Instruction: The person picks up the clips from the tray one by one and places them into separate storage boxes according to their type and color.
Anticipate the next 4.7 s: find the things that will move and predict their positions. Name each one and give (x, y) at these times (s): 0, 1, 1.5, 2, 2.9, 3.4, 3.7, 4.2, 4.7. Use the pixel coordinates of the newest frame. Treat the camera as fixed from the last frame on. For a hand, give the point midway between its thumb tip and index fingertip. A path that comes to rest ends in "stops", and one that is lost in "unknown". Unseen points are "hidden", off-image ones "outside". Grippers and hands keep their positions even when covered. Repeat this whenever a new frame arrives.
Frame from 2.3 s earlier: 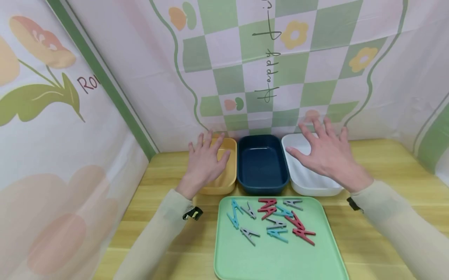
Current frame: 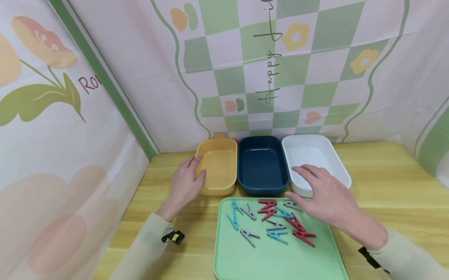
red clothespin: (302, 236) (302, 236) (302, 236) (302, 236) (302, 236) (302, 236) (302, 235) (299, 228) (294, 218)
left hand: (212, 162) (204, 180) (205, 185) stops
right hand: (299, 181) (302, 213) (306, 225) (310, 231) (315, 237) (317, 238) (317, 237) (315, 231) (311, 218)

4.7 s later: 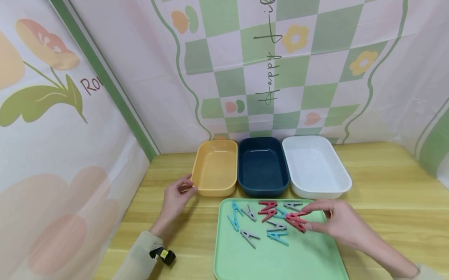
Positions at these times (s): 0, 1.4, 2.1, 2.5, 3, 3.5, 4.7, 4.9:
red clothespin: (295, 219) (252, 178) (230, 168) (225, 164) (217, 165) (213, 167) (226, 179) (226, 179)
right hand: (311, 219) (268, 179) (244, 168) (238, 166) (229, 166) (225, 168) stops

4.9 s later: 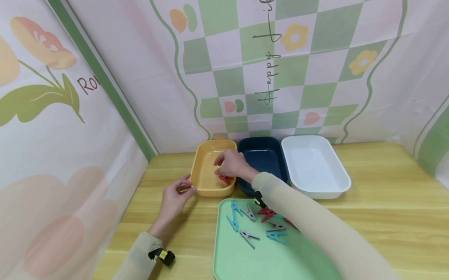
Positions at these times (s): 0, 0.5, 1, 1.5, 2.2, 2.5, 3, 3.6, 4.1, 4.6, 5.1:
red clothespin: (290, 223) (290, 223) (290, 223) (290, 223) (290, 223) (290, 223) (290, 223) (290, 223) (295, 223) (298, 222) (300, 221)
right hand: (224, 169) (229, 171) (240, 179) (255, 187) (274, 196) (284, 201) (295, 212) (304, 223) (306, 228) (312, 226) (314, 223)

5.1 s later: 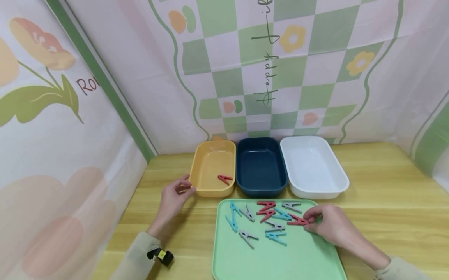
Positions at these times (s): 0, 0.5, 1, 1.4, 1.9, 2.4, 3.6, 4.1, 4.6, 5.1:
red clothespin: (298, 221) (298, 221) (298, 218) (295, 212) (286, 206) (273, 199) (232, 175) (218, 170) (210, 170) (206, 169)
right hand: (313, 223) (313, 224) (315, 220) (313, 214) (303, 208) (289, 201) (247, 176) (232, 170) (224, 170) (220, 169)

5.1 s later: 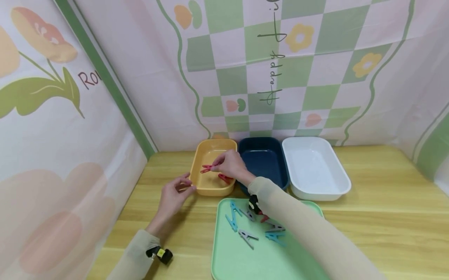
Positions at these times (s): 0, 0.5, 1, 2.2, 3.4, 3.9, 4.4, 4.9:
red clothespin: (208, 168) (206, 169) (203, 171) (207, 178) stops
right hand: (221, 168) (218, 169) (216, 171) (216, 184) (266, 207) (275, 211) (282, 214) (288, 219)

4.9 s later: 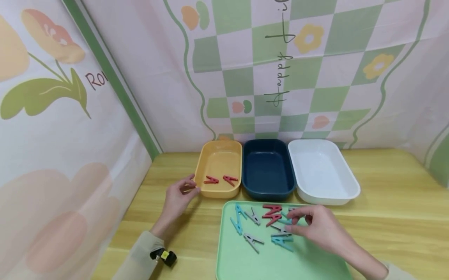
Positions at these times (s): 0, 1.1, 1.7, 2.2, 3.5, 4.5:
light blue clothespin: (281, 242) (281, 242) (280, 241) (280, 240) (280, 237) (278, 218)
right hand: (294, 223) (298, 240) (298, 242) (297, 243) (297, 238) (294, 219)

